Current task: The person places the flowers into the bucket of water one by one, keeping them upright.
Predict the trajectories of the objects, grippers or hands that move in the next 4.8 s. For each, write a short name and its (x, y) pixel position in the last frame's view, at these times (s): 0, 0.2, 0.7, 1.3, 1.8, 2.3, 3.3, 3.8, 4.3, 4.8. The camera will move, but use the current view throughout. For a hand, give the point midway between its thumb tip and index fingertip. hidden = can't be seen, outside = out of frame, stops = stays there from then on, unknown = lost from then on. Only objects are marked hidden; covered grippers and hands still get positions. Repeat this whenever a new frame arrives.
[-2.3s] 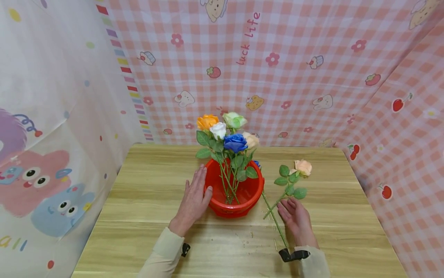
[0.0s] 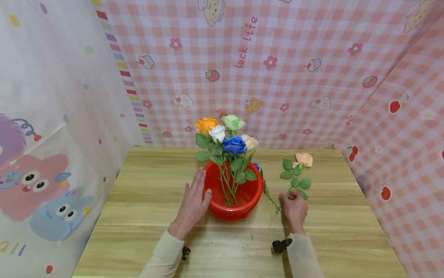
peach rose with leafy stem: (295, 177) (295, 177) (295, 177) (294, 177) (294, 176) (296, 176) (300, 164) (301, 157) (296, 150) (285, 145)
right hand: (282, 191) (282, 192) (284, 193) (282, 192) (285, 189) (286, 190) (289, 185) (287, 180) (281, 176) (272, 172)

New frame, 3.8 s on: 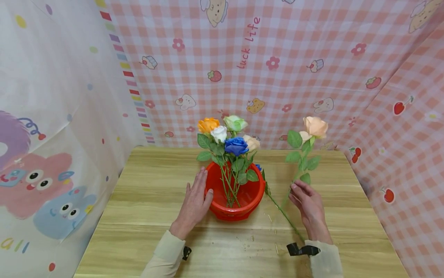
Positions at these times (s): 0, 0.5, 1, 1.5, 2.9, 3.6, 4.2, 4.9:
peach rose with leafy stem: (303, 158) (298, 151) (287, 146) (273, 143) (228, 153) (220, 158) (217, 161) (213, 166)
right hand: (289, 181) (283, 177) (273, 173) (263, 173) (234, 178) (227, 183) (226, 189) (225, 190)

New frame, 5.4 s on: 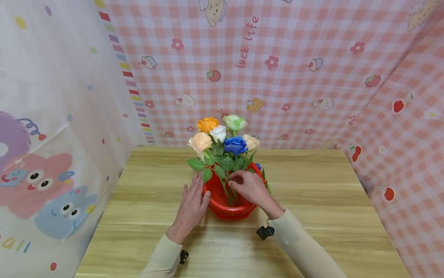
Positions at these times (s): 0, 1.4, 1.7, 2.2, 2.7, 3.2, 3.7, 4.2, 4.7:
right hand: (227, 179) (269, 172) (275, 174) (282, 183) (286, 191) (285, 200) (281, 206) (280, 208) (280, 210)

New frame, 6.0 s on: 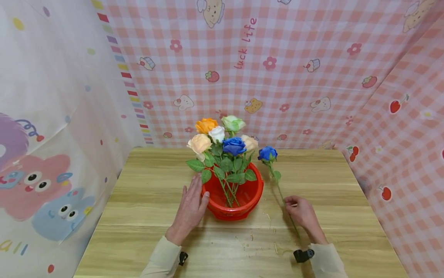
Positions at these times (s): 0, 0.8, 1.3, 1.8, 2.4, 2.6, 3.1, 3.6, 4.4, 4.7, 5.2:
blue rose with long stem: (279, 188) (285, 173) (286, 165) (284, 159) (281, 153) (279, 150) (273, 142) (260, 140) (228, 158) (223, 162) (220, 162)
right hand: (282, 201) (282, 192) (281, 186) (278, 181) (273, 177) (271, 175) (264, 171) (253, 169) (231, 182) (228, 186) (227, 185)

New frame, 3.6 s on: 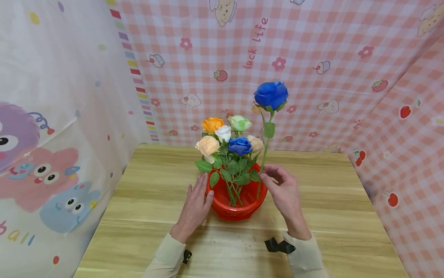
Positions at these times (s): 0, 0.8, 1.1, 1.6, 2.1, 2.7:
blue rose with long stem: (267, 141) (234, 158) (229, 162) (226, 162) (221, 166) (217, 170)
right hand: (259, 170) (236, 182) (233, 186) (232, 185) (229, 188) (225, 189)

